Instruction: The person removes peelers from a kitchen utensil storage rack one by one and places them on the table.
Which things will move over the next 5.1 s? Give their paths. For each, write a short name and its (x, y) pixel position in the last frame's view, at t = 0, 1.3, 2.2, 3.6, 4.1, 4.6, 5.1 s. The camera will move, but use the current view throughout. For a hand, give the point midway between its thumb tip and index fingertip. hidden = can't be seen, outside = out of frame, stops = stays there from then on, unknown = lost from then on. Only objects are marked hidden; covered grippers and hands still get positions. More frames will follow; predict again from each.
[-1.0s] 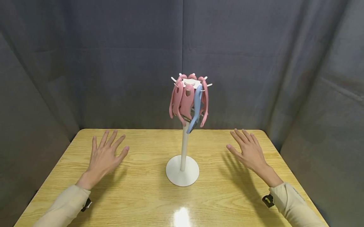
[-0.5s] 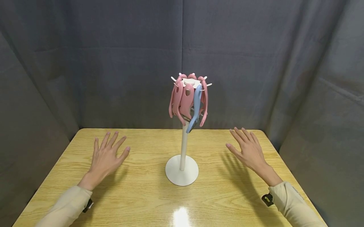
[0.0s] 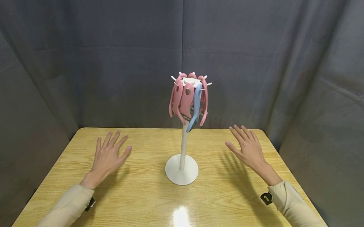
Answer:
left hand: (133, 140) (138, 143) (141, 143) (148, 145) unknown

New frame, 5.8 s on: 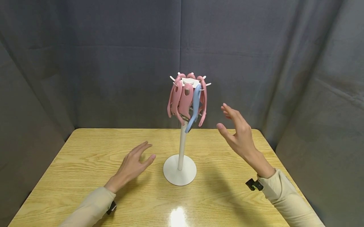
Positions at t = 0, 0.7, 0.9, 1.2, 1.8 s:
right hand: (219, 115) (216, 111) (215, 110) (213, 107) (211, 103)

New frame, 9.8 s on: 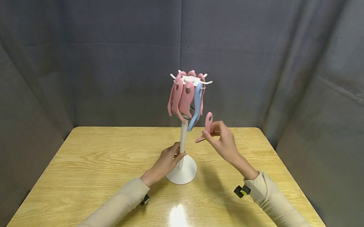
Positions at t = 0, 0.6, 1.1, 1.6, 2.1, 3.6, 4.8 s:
pink peeler: (208, 130) (206, 135) (204, 138) (205, 141) (205, 144) (203, 149) (204, 156)
right hand: (206, 130) (205, 135) (203, 137) (204, 141) (204, 143) (203, 149) (204, 155)

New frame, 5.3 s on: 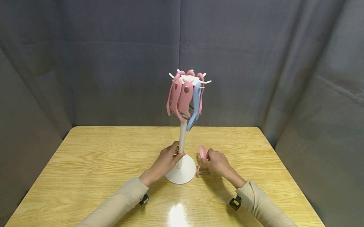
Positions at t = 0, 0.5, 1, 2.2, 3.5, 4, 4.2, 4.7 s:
pink peeler: (204, 159) (202, 162) (201, 164) stops
right hand: (203, 157) (202, 160) (201, 164) (203, 161) (204, 153) (205, 150) (206, 147) (207, 143)

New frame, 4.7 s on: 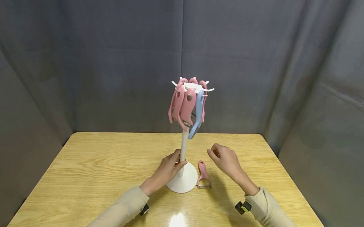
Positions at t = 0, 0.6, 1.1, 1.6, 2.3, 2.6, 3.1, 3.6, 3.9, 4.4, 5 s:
right hand: (209, 150) (210, 146) (211, 144) (212, 142) (211, 137) (210, 134) (211, 126) (210, 123) (209, 120) (205, 118) (198, 117)

